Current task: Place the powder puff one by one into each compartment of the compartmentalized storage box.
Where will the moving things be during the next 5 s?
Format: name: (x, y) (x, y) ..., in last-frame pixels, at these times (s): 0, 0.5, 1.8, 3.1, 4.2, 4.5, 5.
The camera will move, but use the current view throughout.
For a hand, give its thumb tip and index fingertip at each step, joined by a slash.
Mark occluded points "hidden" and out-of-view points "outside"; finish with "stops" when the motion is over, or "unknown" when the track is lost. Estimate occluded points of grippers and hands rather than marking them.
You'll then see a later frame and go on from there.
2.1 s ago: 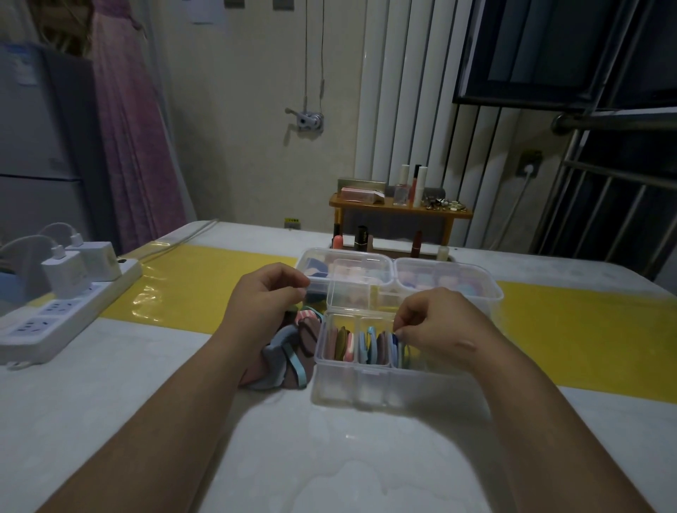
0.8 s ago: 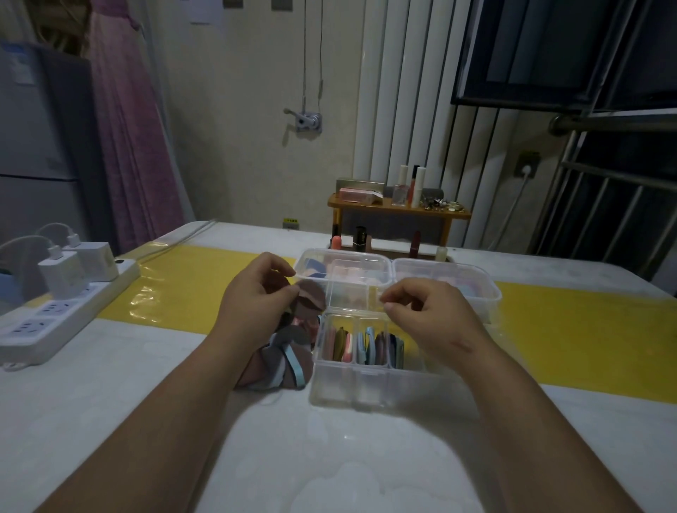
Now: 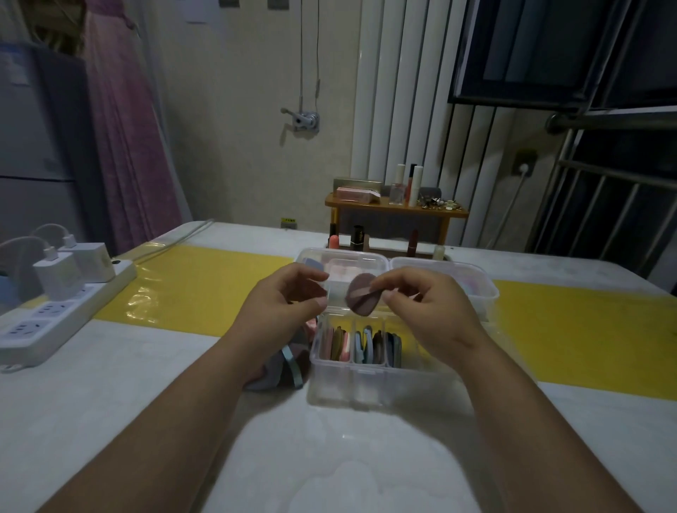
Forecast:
mauve round powder puff: (363, 294) (413, 313) (403, 351) stops
green powder puff with black ribbon: hidden hidden hidden (281, 310) (336, 290) (350, 290) (373, 289)
left hand: (324, 300)/(328, 280) (326, 307)/(331, 299) (321, 316)/(332, 319) (272, 304)/(284, 284) (321, 288)/(325, 279) (336, 287)/(340, 278) (342, 283)/(349, 278)
right hand: (384, 288)/(368, 283) (420, 289)/(414, 299) (392, 316)/(385, 318) (380, 308)/(373, 311) (374, 297)/(361, 290) (371, 293)/(356, 285) (391, 284)/(382, 280)

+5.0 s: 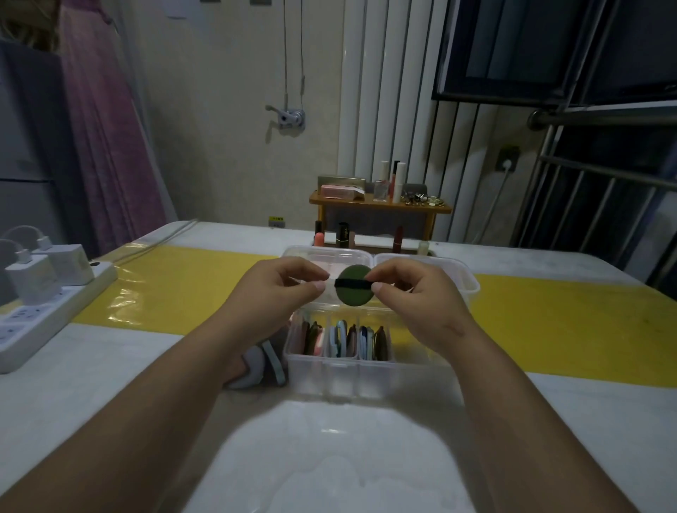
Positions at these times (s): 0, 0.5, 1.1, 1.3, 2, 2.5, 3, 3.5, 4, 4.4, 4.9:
green powder puff with black ribbon: (354, 286) (385, 300) (403, 341) (402, 348) (394, 349) stops
light blue teardrop powder puff: (275, 336) (275, 336) (275, 336) (275, 336) (275, 336) (275, 336) (282, 333) (276, 316) (281, 291) (316, 286) (340, 290)
left hand: (324, 280)/(331, 275) (313, 267)/(319, 269) (302, 301)/(321, 297) (303, 301)/(321, 297) (276, 297)/(301, 286) (255, 310)/(273, 313) (282, 327)/(279, 327) (270, 301)/(275, 302) (272, 282)/(270, 280) (298, 281)/(304, 275) (324, 286)/(331, 278)
right hand: (372, 280)/(363, 276) (395, 284)/(386, 285) (391, 310)/(391, 321) (390, 319)/(388, 331) (397, 318)/(387, 324) (391, 309)/(379, 313) (384, 310)/(373, 313) (382, 307)/(372, 311) (379, 304)/(368, 306) (374, 306)/(364, 292) (370, 306)/(347, 280)

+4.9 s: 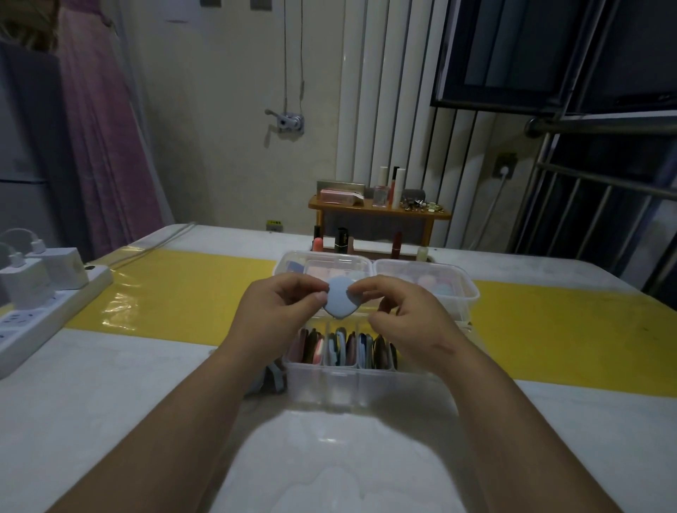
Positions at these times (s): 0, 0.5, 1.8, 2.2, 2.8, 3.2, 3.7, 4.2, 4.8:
light blue teardrop powder puff: (341, 296) (361, 292) (410, 356) (407, 357) (400, 356) stops
pink and white patterned powder puff: (284, 324) (284, 324) (284, 324) (284, 324) (284, 324) (284, 324) (285, 322) (281, 313) (289, 289)
left hand: (324, 292)/(331, 284) (328, 299)/(336, 286) (318, 299)/(323, 295) (320, 302)/(325, 295) (301, 303)/(317, 293) (263, 305)/(286, 295) (286, 310)/(282, 313) (283, 301)/(279, 304) (287, 272)/(283, 280)
right hand: (370, 312)/(347, 286) (381, 282)/(369, 274) (402, 330)/(397, 335) (398, 334)/(390, 337) (406, 336)/(389, 337) (395, 317)/(380, 318) (382, 317)/(367, 315) (382, 317)/(366, 314) (374, 314)/(362, 312)

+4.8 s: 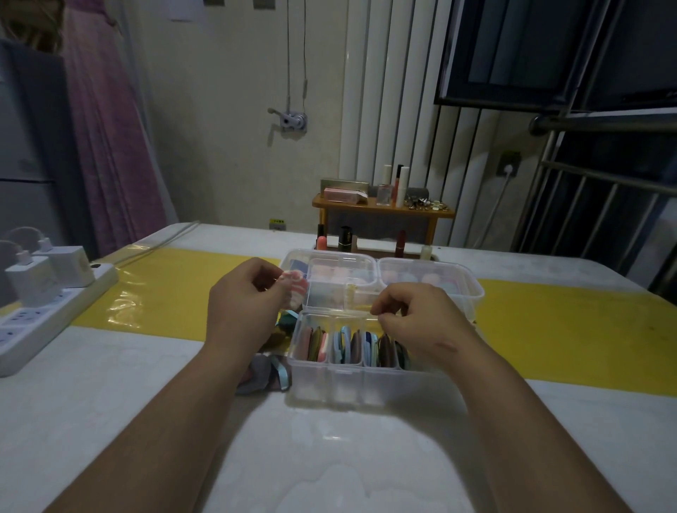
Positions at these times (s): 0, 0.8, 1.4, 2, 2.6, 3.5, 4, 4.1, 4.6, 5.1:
pink and white patterned powder puff: (294, 288) (334, 290) (364, 296) (414, 325) (418, 354) (412, 357) stops
green powder puff with black ribbon: hidden hidden hidden hidden hidden hidden (256, 334) (256, 334) (267, 321) (287, 282)
left hand: (291, 271)/(288, 278) (319, 288)/(321, 279) (325, 294)/(329, 284) (322, 292)/(328, 290) (316, 290)/(322, 290) (305, 306)/(305, 300) (238, 312)/(268, 301) (241, 322)/(269, 315) (256, 302)/(266, 295) (272, 270)/(267, 275)
right hand: (379, 313)/(367, 311) (363, 308)/(342, 289) (376, 291)/(365, 281) (407, 299)/(406, 310) (404, 328)/(400, 339) (399, 319)/(383, 322) (394, 315)/(377, 318) (393, 316)/(377, 316) (391, 313)/(375, 315) (384, 305)/(371, 301)

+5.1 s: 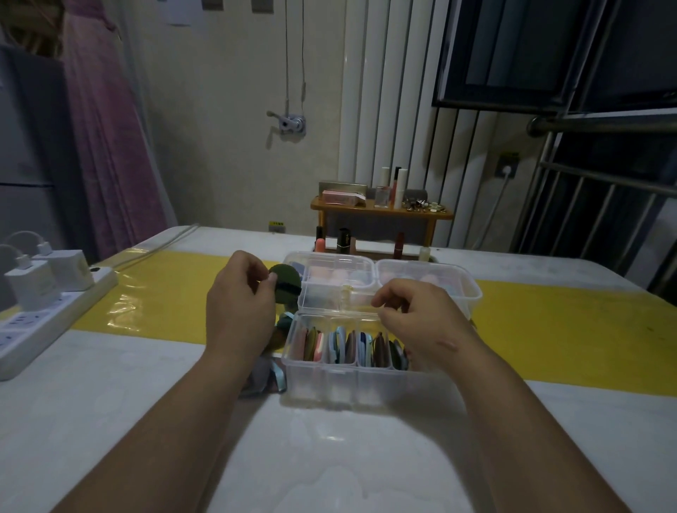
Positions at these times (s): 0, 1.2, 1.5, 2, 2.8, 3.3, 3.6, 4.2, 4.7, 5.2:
green powder puff with black ribbon: (285, 285) (388, 299) (424, 312) (440, 324) (428, 354) (434, 362) stops
purple powder puff: hidden hidden hidden hidden hidden (258, 342) (261, 345) (272, 330) (292, 281) (346, 296)
left hand: (270, 273)/(265, 277) (321, 305)/(334, 300) (296, 315)/(316, 309) (292, 308)/(312, 305) (269, 313)/(296, 302) (256, 335)/(265, 325) (255, 345)/(265, 340) (258, 315)/(266, 311) (271, 282)/(284, 277) (328, 297)/(337, 291)
right hand: (382, 307)/(369, 303) (401, 285)/(388, 283) (427, 293)/(420, 297) (435, 298)/(438, 307) (424, 339)/(419, 336) (412, 316)/(405, 319) (386, 314)/(381, 319) (383, 312)/(378, 318) (379, 307)/(373, 312) (370, 296)/(355, 289)

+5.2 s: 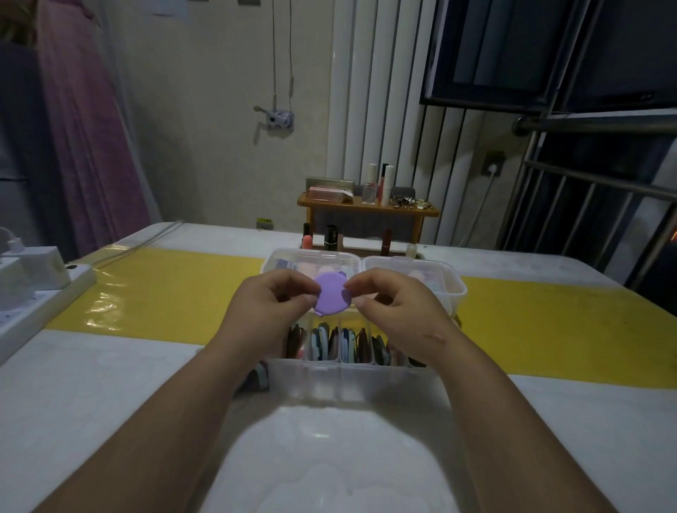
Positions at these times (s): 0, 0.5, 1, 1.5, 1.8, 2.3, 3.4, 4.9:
purple powder puff: (331, 293) (390, 296) (416, 328) (413, 348) (413, 350) (412, 353) hidden hidden
olive powder puff with blue ribbon: hidden hidden hidden hidden hidden hidden (259, 336) (319, 292)
left hand: (313, 294)/(322, 288) (292, 303)/(308, 290) (275, 313)/(298, 301) (274, 314)/(297, 301) (274, 316)/(297, 303) (275, 314)/(298, 300) (250, 332)/(246, 324) (304, 289)/(305, 286)
right hand: (356, 292)/(341, 286) (400, 293)/(397, 288) (416, 304)/(416, 313) (409, 325)/(407, 330) (407, 325)/(404, 331) (407, 340)/(399, 333) (365, 311)/(364, 319) (344, 292)/(332, 281)

